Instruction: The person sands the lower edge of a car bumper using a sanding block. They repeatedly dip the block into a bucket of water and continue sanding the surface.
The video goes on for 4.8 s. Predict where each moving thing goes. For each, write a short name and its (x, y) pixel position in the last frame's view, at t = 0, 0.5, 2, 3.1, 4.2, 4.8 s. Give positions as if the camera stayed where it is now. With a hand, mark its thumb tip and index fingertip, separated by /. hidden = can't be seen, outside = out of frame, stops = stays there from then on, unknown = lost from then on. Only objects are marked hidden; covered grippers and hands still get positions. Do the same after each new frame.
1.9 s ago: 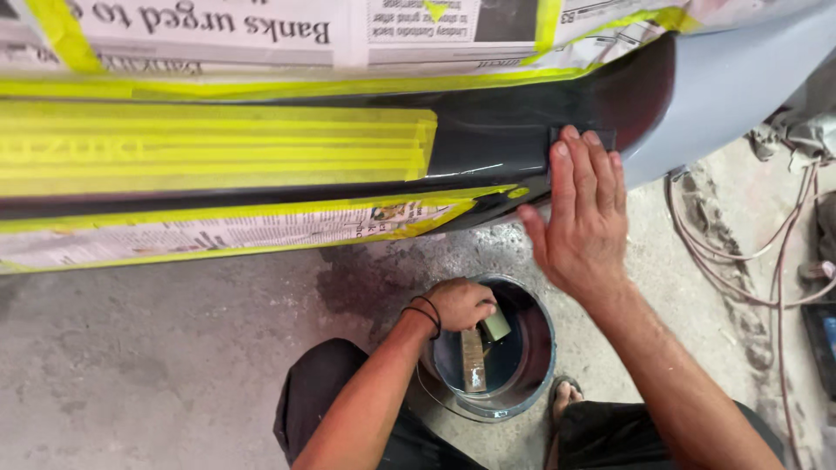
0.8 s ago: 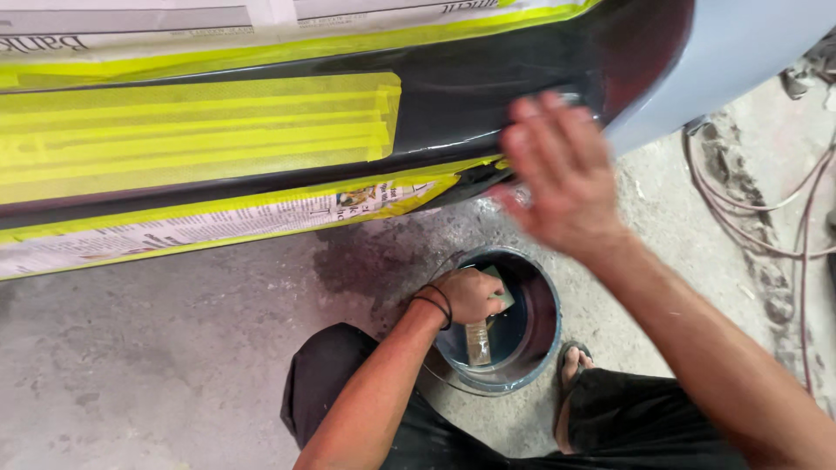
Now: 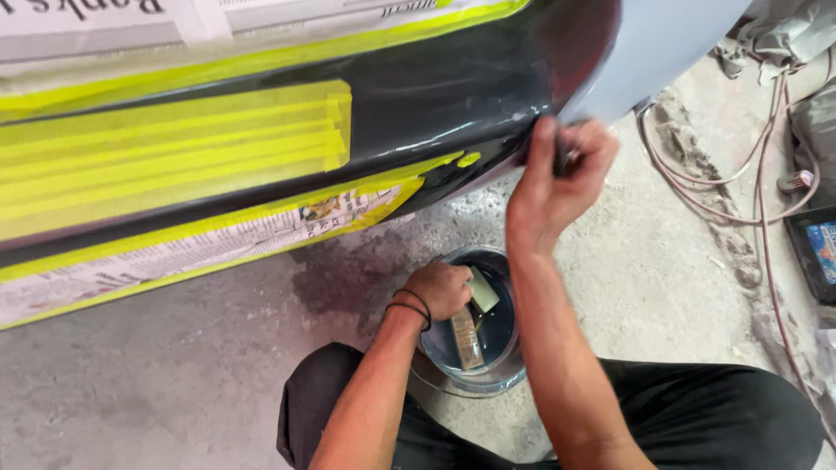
small dark sanding pad: (564, 151) (602, 107) hidden hidden hidden hidden
purple rag: hidden hidden hidden (492, 308) (448, 310) (457, 329)
left hand: (470, 289)/(468, 282) (461, 285)/(460, 278) (475, 291)/(456, 286) (500, 329)/(477, 324) (460, 316)/(444, 307) (466, 328)/(450, 322)
right hand: (561, 105)/(583, 126) (579, 48)/(601, 81) (429, 318)/(426, 310) (483, 325)/(477, 320) (492, 257)/(488, 259) (500, 278)/(482, 283)

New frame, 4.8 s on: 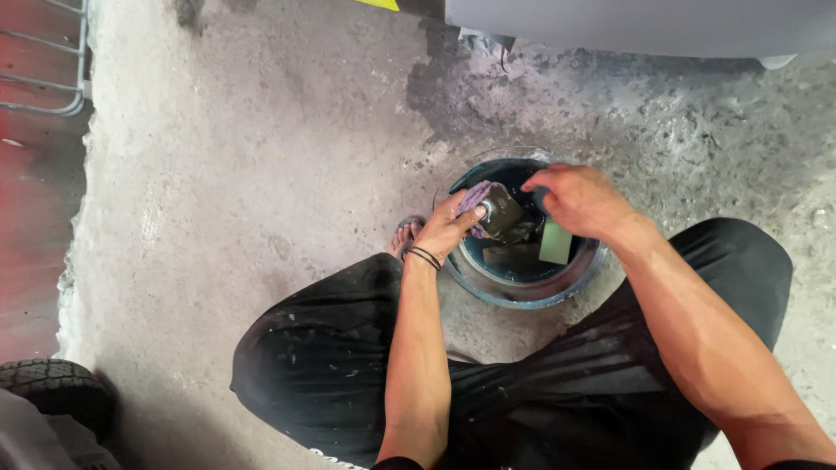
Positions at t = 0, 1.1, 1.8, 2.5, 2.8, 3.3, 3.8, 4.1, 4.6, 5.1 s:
folded dark grey sandpaper pad: hidden hidden (505, 204) (466, 197) (460, 188) (470, 185) (482, 172) (481, 175) (488, 142) (437, 85)
purple rag: (478, 206) (498, 239) hidden hidden hidden hidden hidden hidden hidden hidden
white-speckled sandpaper piece: hidden hidden hidden (505, 207) (529, 204) hidden hidden hidden hidden hidden
left hand: (482, 211)/(483, 198) (497, 253)/(493, 232) (504, 194)/(508, 202) (464, 197)/(471, 186) (450, 187)/(458, 169) (443, 177)/(466, 168) (447, 188)/(465, 179) (466, 189)/(469, 167) (476, 175)/(458, 146) (434, 95)/(413, 73)
right hand: (550, 196)/(528, 184) (524, 215)/(530, 206) (512, 226)/(519, 200) (525, 192)/(529, 190) (550, 197)/(548, 179) (506, 228)/(497, 191) (493, 194)/(499, 193) (500, 199)/(497, 197) (502, 161)/(504, 158) (520, 156)/(528, 127)

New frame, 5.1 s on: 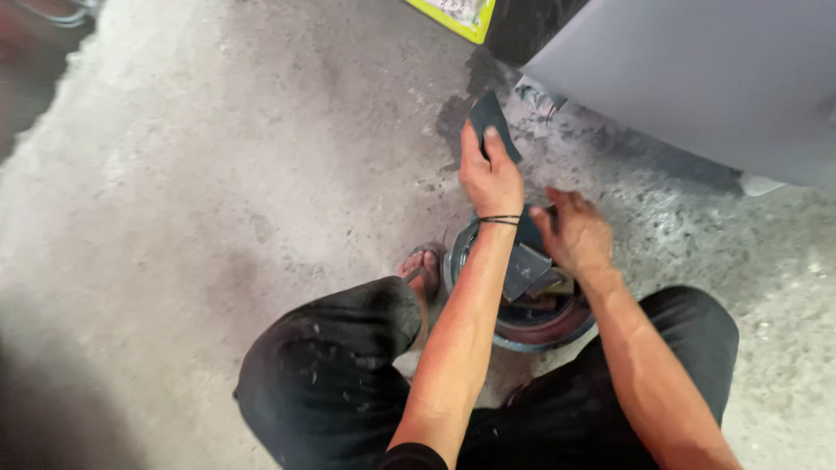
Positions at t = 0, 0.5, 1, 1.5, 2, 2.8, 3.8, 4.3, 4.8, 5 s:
folded dark grey sandpaper pad: (494, 125) (656, 15) outside outside outside outside (551, 44) hidden hidden hidden
left hand: (489, 133)/(475, 108) (652, 39)/outside (669, 51)/outside outside outside outside (568, 31)/(546, 44) (527, 44)/(531, 63) (530, 40)/(527, 44) (521, 51)/(521, 51)
right hand: (539, 210)/(553, 187) (534, 220)/(552, 197) (550, 222)/(562, 197) (553, 230)/(556, 191) (546, 228)/(548, 189) (550, 231)/(554, 193) (566, 231)/(571, 198) (554, 234)/(570, 207) (550, 230)/(561, 194) (546, 224)/(557, 190)

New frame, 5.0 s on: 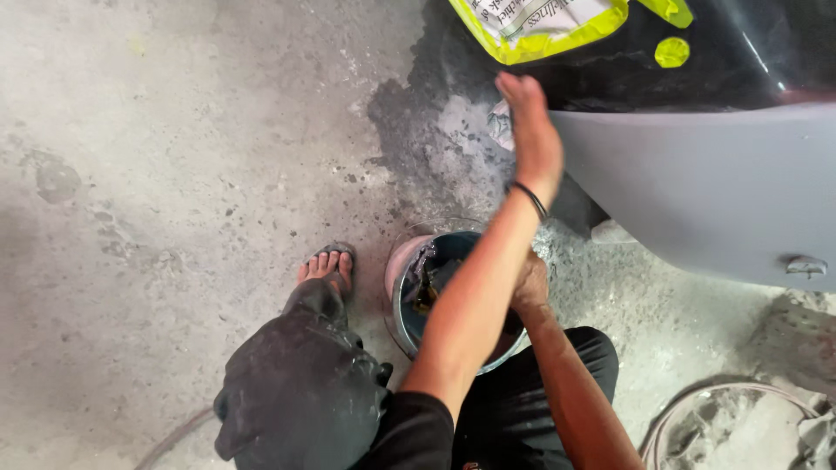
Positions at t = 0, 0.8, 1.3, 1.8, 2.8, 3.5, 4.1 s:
folded dark grey sandpaper pad: hidden hidden (497, 99) (556, 147) hidden hidden (540, 118)
left hand: (532, 93)/(508, 82) (527, 95)/(508, 87) (487, 44)/(498, 75) (587, 128)/(547, 111) (554, 101)/(525, 102) (543, 103)/(526, 102) (544, 109)/(523, 98)
right hand: (483, 252)/(495, 221) (485, 254)/(497, 225) (491, 256)/(501, 224) (490, 257)/(501, 224) (501, 242)/(500, 222) (491, 253)/(503, 222) (492, 251)/(498, 223)

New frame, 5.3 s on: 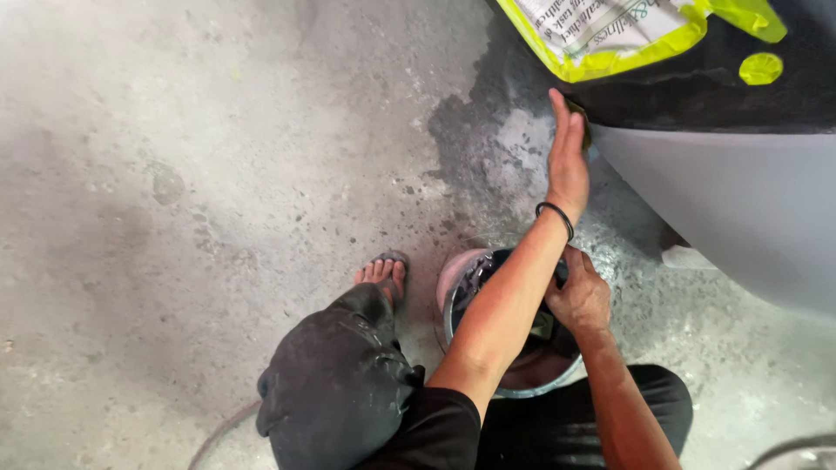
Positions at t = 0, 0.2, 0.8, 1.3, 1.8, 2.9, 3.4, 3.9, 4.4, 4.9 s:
folded dark grey sandpaper pad: (579, 123) (564, 124) (512, 68) (524, 57) (565, 109) (612, 104) (627, 140) (631, 154) (631, 152) (531, 159)
left hand: (567, 113)/(548, 87) (551, 126)/(539, 97) (505, 70)/(497, 57) (522, 53)/(511, 35) (549, 102)/(535, 66) (640, 157)/(647, 94) (649, 183)/(670, 122) (650, 191)/(670, 132) (647, 195)/(664, 132) (519, 184)/(536, 157)
right hand: (546, 272)/(561, 243) (549, 274)/(560, 243) (553, 277)/(558, 243) (552, 277)/(557, 243) (549, 278)/(560, 244) (543, 279)/(554, 248) (547, 280)/(556, 242) (548, 280)/(556, 243) (548, 278)/(558, 239) (562, 280)/(573, 254)

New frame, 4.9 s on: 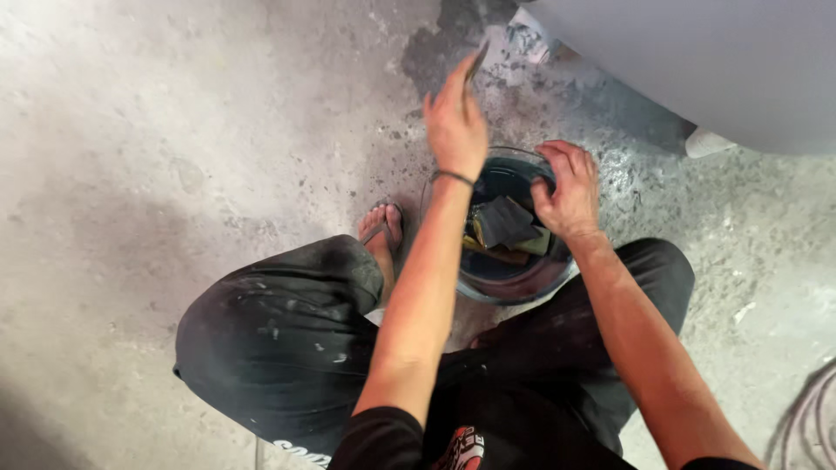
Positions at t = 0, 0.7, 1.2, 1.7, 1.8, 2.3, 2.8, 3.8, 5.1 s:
folded dark grey sandpaper pad: (475, 65) (478, 160) (488, 163) (476, 156) (478, 139) hidden hidden hidden hidden
olive-yellow sandpaper piece: hidden hidden (490, 192) (472, 219) stops
grey sandpaper sheet: hidden hidden (504, 232) (521, 214) (531, 211) (561, 213) (491, 148) (502, 183) (504, 195)
worn dark sandpaper piece: hidden hidden hidden hidden hidden hidden hidden (564, 244) (537, 260)
left hand: (472, 95)/(478, 61) (476, 164)/(481, 151) (484, 167)/(491, 157) (475, 155)/(483, 140) (469, 149)/(474, 133) (503, 194)/(525, 172) (494, 160)/(495, 129) (497, 200)/(500, 145) (497, 188)/(497, 185)
right hand: (539, 185)/(541, 154) (475, 237)/(496, 223) (513, 200)/(523, 181) (524, 219)/(543, 205) (533, 224)/(552, 203) (583, 224)/(593, 183) (534, 215)/(532, 191) (573, 241)/(576, 217) (541, 261)/(540, 235)

